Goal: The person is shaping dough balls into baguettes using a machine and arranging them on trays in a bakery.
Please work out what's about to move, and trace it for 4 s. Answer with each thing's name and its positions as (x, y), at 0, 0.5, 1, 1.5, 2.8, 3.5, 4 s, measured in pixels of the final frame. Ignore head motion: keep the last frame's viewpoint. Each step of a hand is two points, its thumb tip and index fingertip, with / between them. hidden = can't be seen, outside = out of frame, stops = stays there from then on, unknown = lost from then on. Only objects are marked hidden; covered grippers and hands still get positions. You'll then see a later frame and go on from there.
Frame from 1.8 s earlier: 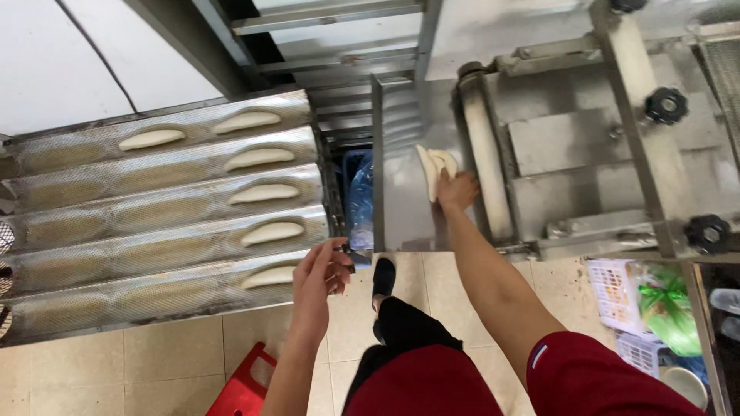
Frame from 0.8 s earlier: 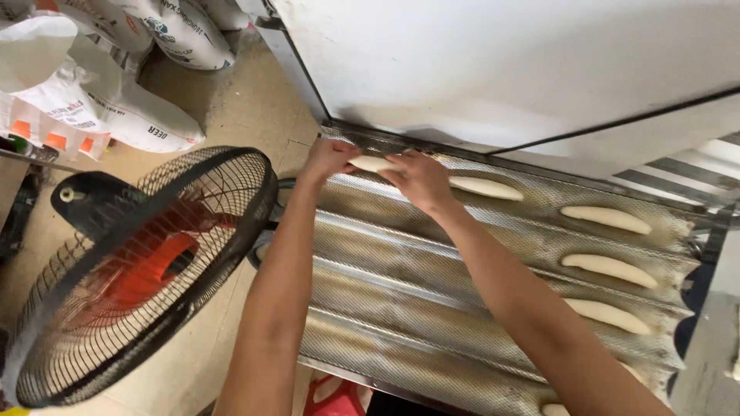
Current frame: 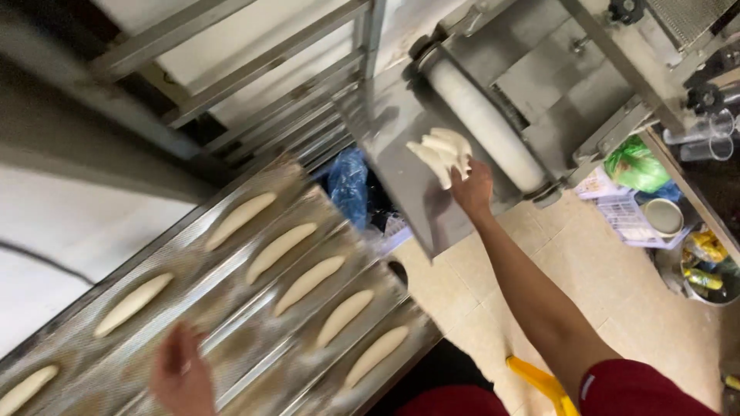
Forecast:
shaped dough log: (451, 157) (381, 196) (171, 338) stops
shaped dough log: hidden hidden (380, 242) (443, 180) (203, 395) (199, 377) (208, 369)
left hand: (184, 333)/(180, 329) (351, 225)/(337, 211) (149, 340)/(151, 342) (215, 308)/(207, 307) (190, 390)/(204, 384) (175, 413)/(170, 400) (187, 407)/(178, 394)
right hand: (446, 168)/(459, 157) (395, 201)/(391, 187) (178, 346)/(169, 331) (448, 177)/(445, 160) (231, 389)/(224, 369) (224, 376)/(208, 360) (451, 162)/(456, 152)

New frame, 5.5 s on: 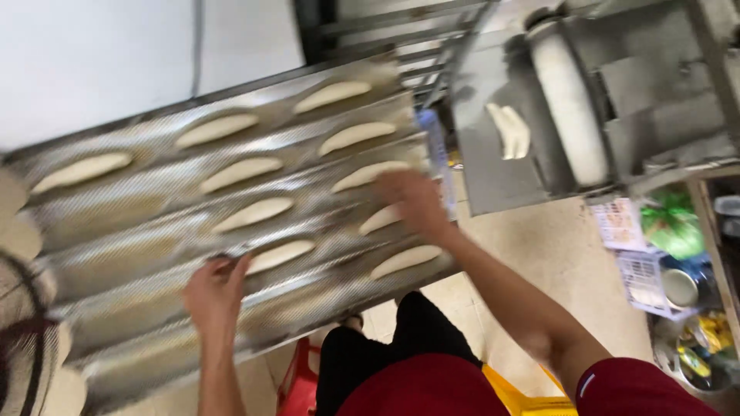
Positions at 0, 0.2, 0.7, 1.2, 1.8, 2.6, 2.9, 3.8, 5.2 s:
shaped dough log: (519, 131) (519, 131) (528, 120) (358, 273) (288, 306) (288, 306) (288, 306) (288, 306) hidden
shaped dough log: (503, 131) (503, 131) (503, 131) (503, 131) (503, 131) (346, 154) (132, 212) (65, 248) hidden
left hand: (250, 258)/(233, 261) (284, 227)/(273, 228) (458, 179)/(451, 172) (344, 264)/(348, 258) (261, 300)/(240, 304) (310, 155)/(313, 148) (126, 204)/(139, 206) (437, 220)/(436, 209) outside
right hand: (393, 193)/(388, 185) (516, 127)/(522, 124) (525, 122)/(538, 111) (376, 273)/(364, 250) (443, 177)/(442, 169) (371, 155)/(358, 146) (162, 217)/(156, 196) (481, 179)/(477, 159) outside

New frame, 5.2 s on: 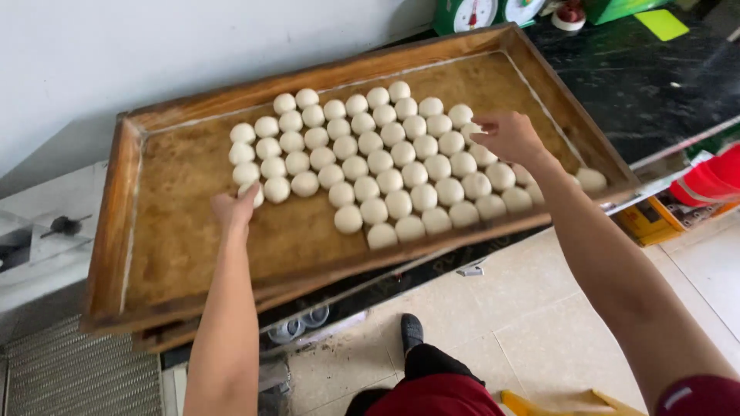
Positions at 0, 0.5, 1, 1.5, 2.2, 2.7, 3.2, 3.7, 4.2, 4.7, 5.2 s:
round dough ball: (473, 133) (464, 121) (280, 123) outside hidden hidden hidden hidden hidden hidden hidden
round dough ball: (246, 174) (227, 204) (189, 178) outside outside hidden hidden hidden hidden hidden hidden
round dough ball: (251, 194) (215, 196) (169, 198) outside (5, 287) outside hidden hidden hidden hidden hidden
round dough ball: (399, 91) (399, 91) (399, 91) (399, 91) (399, 91) (399, 91) (399, 91) (405, 90) (255, 112) outside hidden
round dough ball: (243, 134) (243, 134) (243, 134) (243, 134) (243, 134) (243, 134) (247, 138) (211, 151) (185, 179) outside outside
round dough ball: (242, 154) (242, 154) (242, 154) (242, 154) (242, 154) (242, 154) (242, 154) (199, 145) (166, 195) (12, 316) (35, 280)
left hand: (257, 184)/(244, 191) (214, 181)/(215, 190) (193, 187)/(180, 182) outside/(5, 296) outside/(11, 272) outside/(6, 270) (251, 139)/(243, 139) (212, 133)/(205, 131) (192, 188)/(179, 178) outside/(5, 283) outside/(14, 265)
right hand: (472, 141)/(475, 122) (464, 132)/(463, 109) (273, 120)/(278, 118) outside outside outside (289, 103)/(294, 95) (399, 101)/(401, 82) (258, 89)/(252, 92) outside outside

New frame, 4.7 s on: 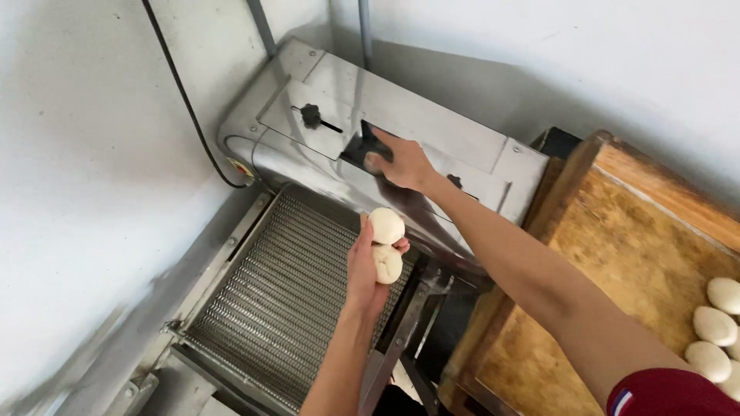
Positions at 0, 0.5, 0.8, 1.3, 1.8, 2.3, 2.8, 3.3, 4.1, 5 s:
round dough ball: (385, 225) (372, 154) (366, 160) hidden hidden hidden hidden hidden hidden hidden
round dough ball: (385, 263) (400, 222) (396, 194) (370, 171) hidden hidden hidden hidden hidden hidden
left hand: (371, 219)/(396, 218) (354, 198)/(390, 184) (349, 193)/(386, 176) (309, 278)/(349, 253) outside outside outside outside outside outside
right hand: (376, 160)/(377, 138) (369, 155)/(373, 139) (391, 190)/(390, 172) (468, 154)/(463, 142) outside outside outside outside outside outside

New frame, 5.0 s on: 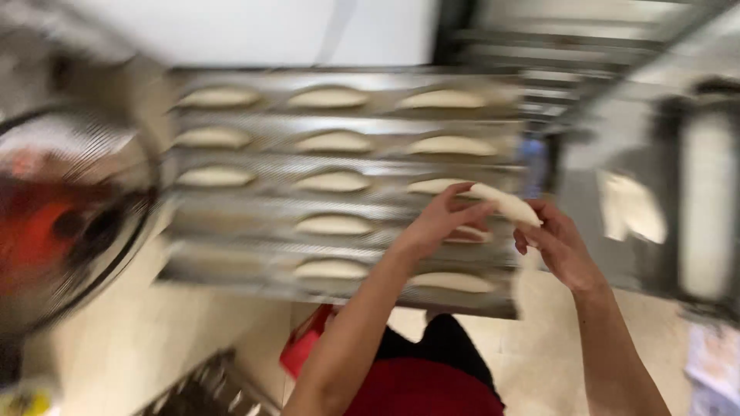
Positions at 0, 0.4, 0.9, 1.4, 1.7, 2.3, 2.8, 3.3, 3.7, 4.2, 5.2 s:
shaped dough log: (504, 205) (225, 227) (213, 216) stops
shaped dough log: hidden hidden (633, 213) (665, 205) (604, 218) (206, 265) (198, 270) hidden hidden hidden hidden
perforated metal baguette tray: hidden hidden hidden hidden hidden outside outside outside outside outside (330, 361)
left hand: (479, 210)/(469, 186) (218, 213)/(224, 218) (206, 206)/(184, 206) (483, 215)/(480, 203) (537, 229)/(520, 201) (205, 248)/(209, 247) (164, 278)/(157, 273) outside outside outside outside
right hand: (521, 221)/(515, 208) (240, 238)/(240, 219) (429, 191)/(428, 178) (656, 224)/(669, 211) (614, 226)/(600, 211) (230, 278)/(226, 261) (237, 285)/(228, 274) outside outside outside (516, 325)/(522, 317)

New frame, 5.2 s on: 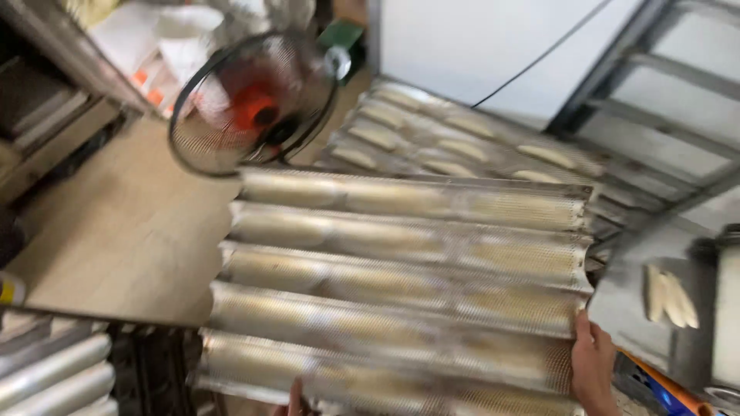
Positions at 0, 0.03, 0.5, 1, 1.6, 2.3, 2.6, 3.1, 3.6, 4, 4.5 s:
perforated metal baguette tray: (399, 295) (412, 280) (454, 185) (455, 173) stops
shaped dough log: (684, 300) (684, 300) (684, 300) (684, 300) (698, 251) (556, 150) stops
shaped dough log: (671, 300) (671, 300) (671, 300) (671, 300) (671, 300) (671, 300) (671, 300) (713, 264) (567, 171) (563, 169) (575, 167)
left hand: (310, 350)/(313, 364) (310, 350)/(313, 364) (364, 205)/(363, 231) (405, 178)/(395, 192) (684, 218)/(652, 224) (545, 141)/(534, 146) (571, 127)/(554, 127) (699, 218)/(680, 208) (570, 155)/(560, 164) (551, 158)/(542, 157) (587, 197)/(582, 187)
right hand: (581, 313)/(581, 323) (595, 310)/(596, 320) (598, 231)/(593, 244) (676, 298)/(683, 302) (696, 254)/(705, 247) (586, 150)/(589, 140) (681, 288)/(684, 272) (735, 257)/(708, 256) (592, 175)/(590, 172) (615, 187)/(616, 181) (673, 275)/(658, 274)

